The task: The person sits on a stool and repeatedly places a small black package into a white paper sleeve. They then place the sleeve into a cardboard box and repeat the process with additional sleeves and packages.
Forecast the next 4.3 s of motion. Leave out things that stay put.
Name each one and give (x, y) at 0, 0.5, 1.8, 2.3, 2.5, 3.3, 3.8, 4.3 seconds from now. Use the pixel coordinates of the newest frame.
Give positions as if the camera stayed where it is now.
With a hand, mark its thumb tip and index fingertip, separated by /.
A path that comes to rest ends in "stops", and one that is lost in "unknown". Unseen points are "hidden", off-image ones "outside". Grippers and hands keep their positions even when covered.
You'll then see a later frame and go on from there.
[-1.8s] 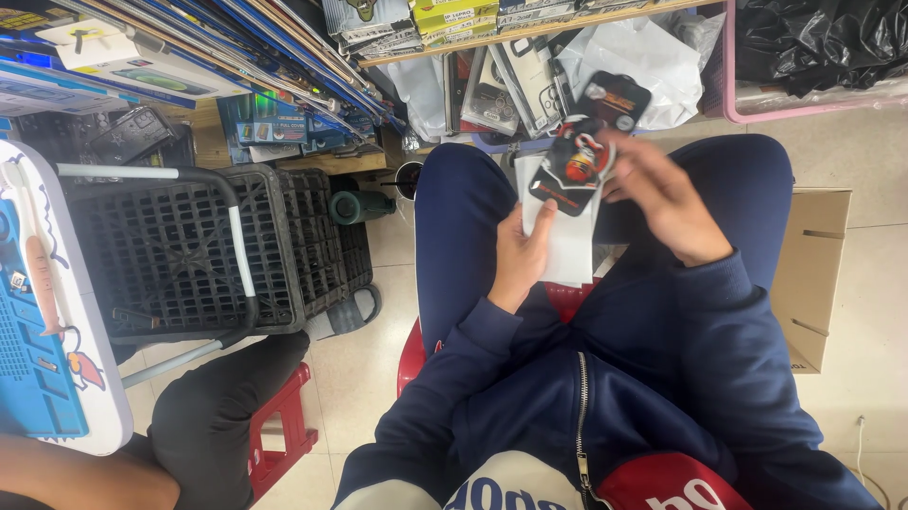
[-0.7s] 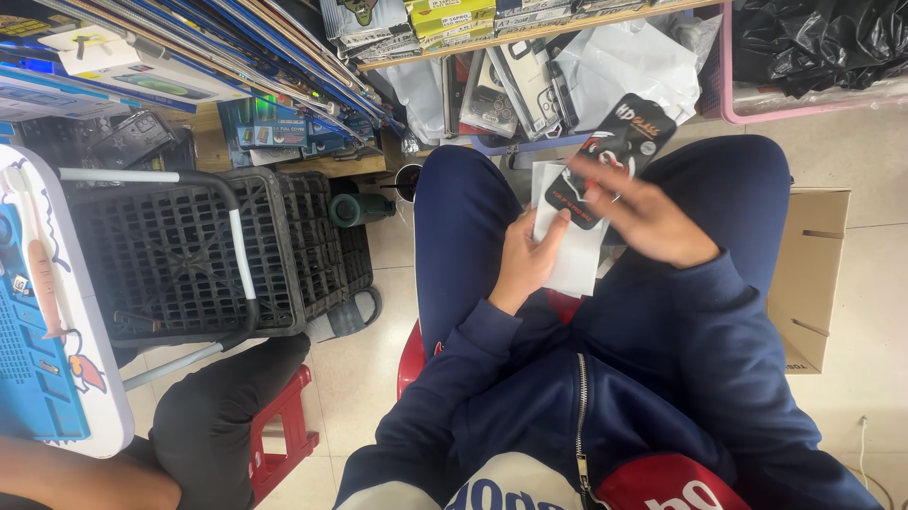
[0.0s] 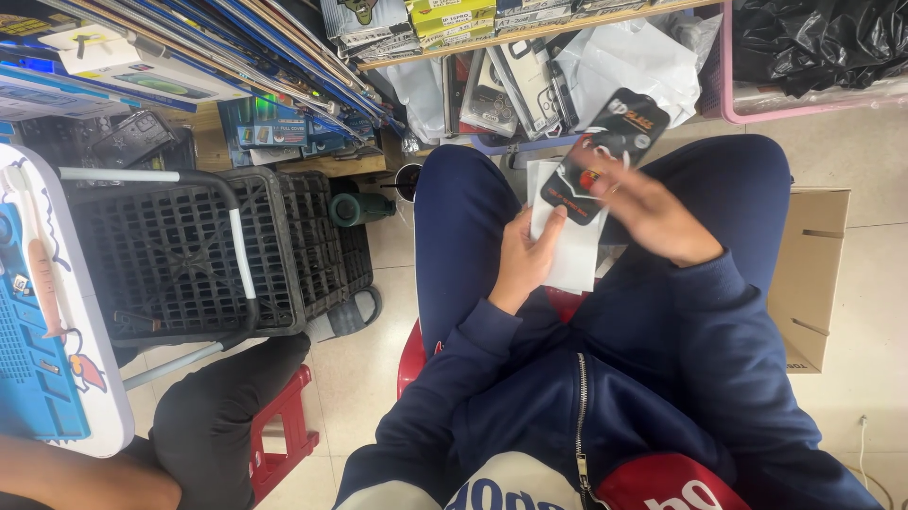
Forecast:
black screen protector package: (604, 154) (602, 156) (591, 152) (608, 154) (613, 166) (618, 152) (619, 163) (645, 207)
white paper sleeve: (570, 245) (570, 245) (563, 239) (571, 246) (576, 249) (574, 250) (558, 232) (584, 271)
left hand: (569, 206)/(570, 227) (562, 211)/(569, 206) (557, 198)/(560, 222) (564, 206)/(565, 228) (582, 212)/(577, 233) (573, 209)/(573, 196) (559, 203)/(555, 200) (586, 247)/(582, 246)
right hand: (591, 183)/(575, 151) (644, 145)/(655, 95) (633, 151)/(630, 109) (579, 199)/(548, 186) (658, 137)/(673, 89) (611, 231)/(570, 200) (678, 176)/(763, 96) (667, 216)/(693, 172)

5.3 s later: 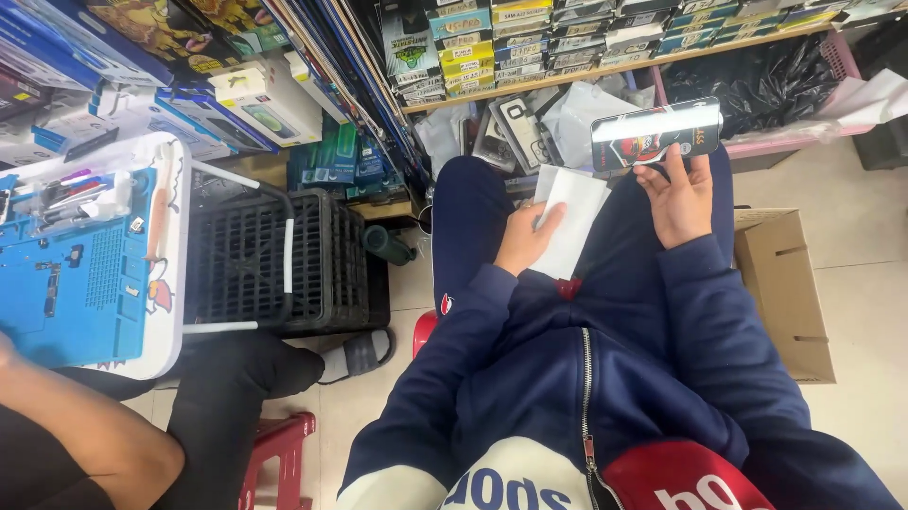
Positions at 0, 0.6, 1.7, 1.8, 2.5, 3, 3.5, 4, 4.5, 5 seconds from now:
black screen protector package: (655, 137) (632, 149) hidden hidden hidden hidden hidden hidden hidden hidden
white paper sleeve: (569, 224) (572, 230) (580, 221) (605, 197) (742, 321) (724, 340) hidden hidden hidden hidden
white paper sleeve: hidden hidden hidden (555, 227) (577, 243) (576, 238) (557, 220) (558, 220) (569, 222) (573, 233)
stack of white paper sleeves: (545, 184) (551, 185) (552, 185) (547, 185) (608, 238) (611, 232) (590, 189) (561, 196) (534, 203) (553, 199)
left hand: (565, 207)/(561, 213) (575, 209)/(572, 212) (562, 199)/(567, 204) (553, 192)/(563, 194) (578, 237)/(587, 234) (580, 233)/(589, 225) (562, 213)/(554, 187) (550, 205)/(539, 182) (549, 204)/(539, 184) (574, 214)/(565, 225)
right hand: (672, 149)/(673, 141) (651, 152)/(645, 144) (607, 186)/(608, 164) (648, 164)/(651, 146) (787, 319)/(787, 315) (749, 358)/(761, 356) (693, 156)/(687, 147) (586, 194)/(593, 165) (598, 191)/(599, 169) (607, 180)/(606, 183)

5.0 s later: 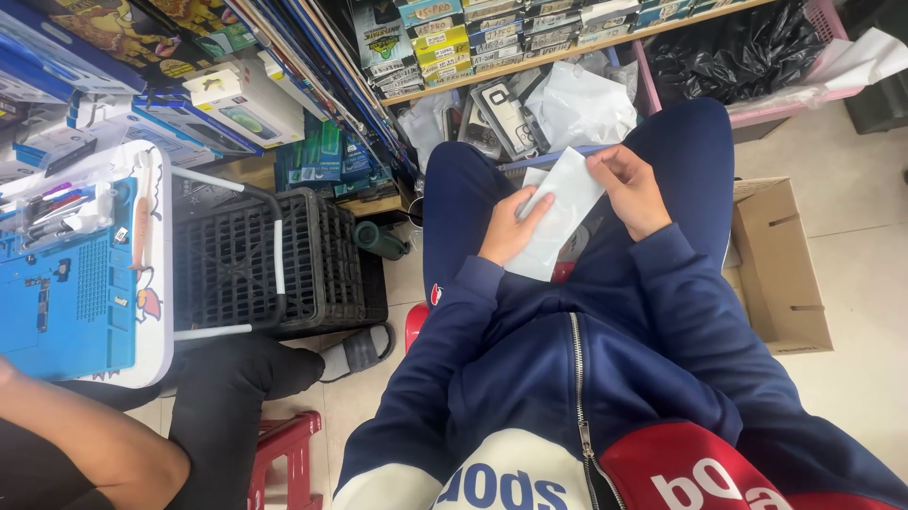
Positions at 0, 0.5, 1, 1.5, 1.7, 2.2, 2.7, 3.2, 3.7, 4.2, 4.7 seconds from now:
white paper sleeve: (556, 214) (557, 217) (554, 216) (549, 222) (545, 223) (537, 223) (538, 225) (538, 227) (540, 224) stops
black screen protector package: hidden (596, 162) (617, 134) (592, 154) (589, 157) (574, 147) (578, 150) (584, 157) (580, 156) (578, 153) (573, 151)
stack of white paper sleeves: (533, 181) (525, 269) (527, 271) (530, 271) (528, 270) (526, 265) stops
left hand: (555, 195)/(548, 206) (577, 207)/(555, 214) (569, 200)/(551, 208) (563, 196)/(556, 209) (561, 195)/(555, 207) (548, 185)/(546, 199) (548, 189)/(546, 199) (554, 194)/(551, 204) (553, 188)/(551, 200) (551, 186)/(550, 198) (547, 183)/(543, 199)
right hand: (587, 158)/(586, 162) (592, 154)/(591, 156) (641, 132)/(628, 136) (626, 135)/(614, 146) (622, 137)/(648, 100) (572, 169)/(555, 152) (555, 198)/(534, 181) (543, 215)/(529, 176) (568, 175)/(568, 140) (599, 153)/(595, 121) (606, 151)/(617, 111)

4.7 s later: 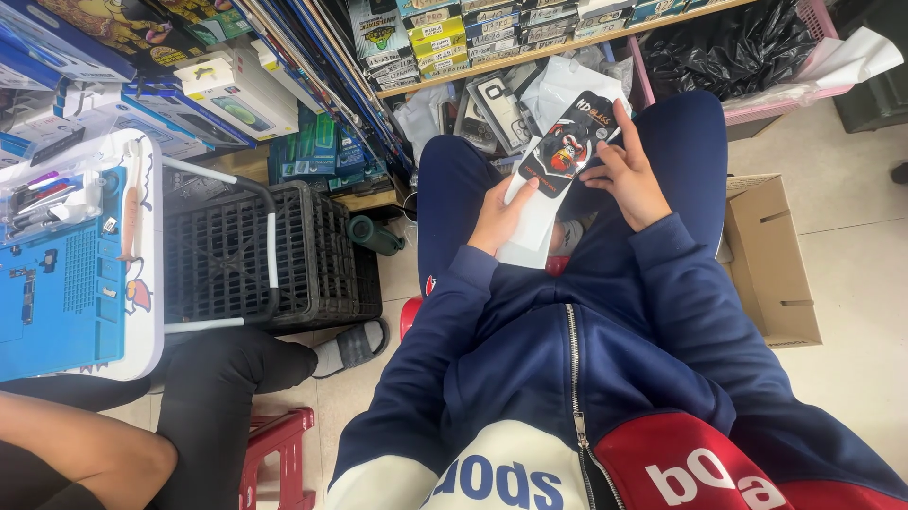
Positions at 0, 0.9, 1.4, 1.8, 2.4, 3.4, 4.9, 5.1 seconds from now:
right hand: (603, 145)/(614, 105) (558, 181)/(549, 146) (584, 155)/(586, 121) (584, 152)/(586, 118) (568, 164)/(566, 131) (547, 190)/(533, 163) (573, 161)/(561, 137) (607, 138)/(617, 103)

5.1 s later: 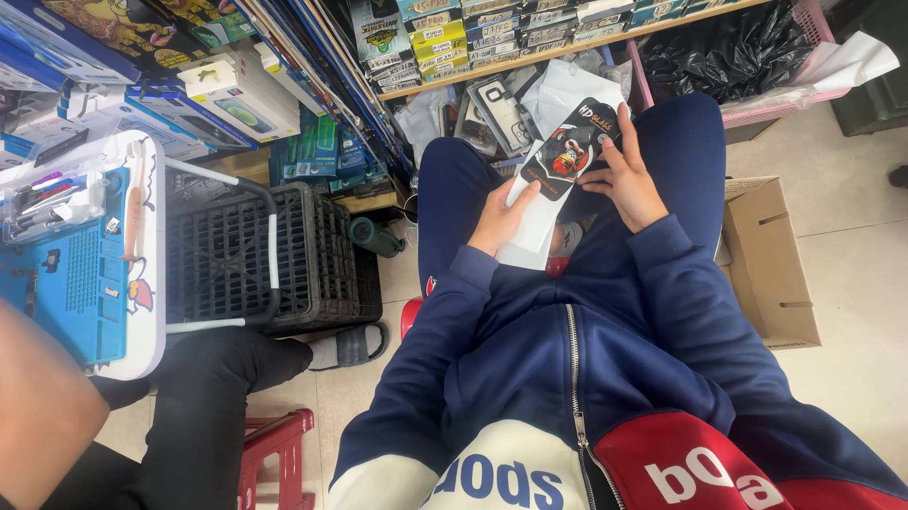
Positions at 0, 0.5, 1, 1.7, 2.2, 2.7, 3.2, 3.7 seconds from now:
black screen protector package: (570, 149) (550, 134) (570, 148) (578, 156) (583, 159) (582, 154) (575, 150) (560, 142)
right hand: (608, 140)/(617, 105) (558, 184)/(536, 188) (590, 151)/(595, 115) (565, 166)/(560, 138) (600, 144)/(609, 104) (573, 158)/(569, 127) (548, 197)/(529, 176) (558, 191)/(540, 164)

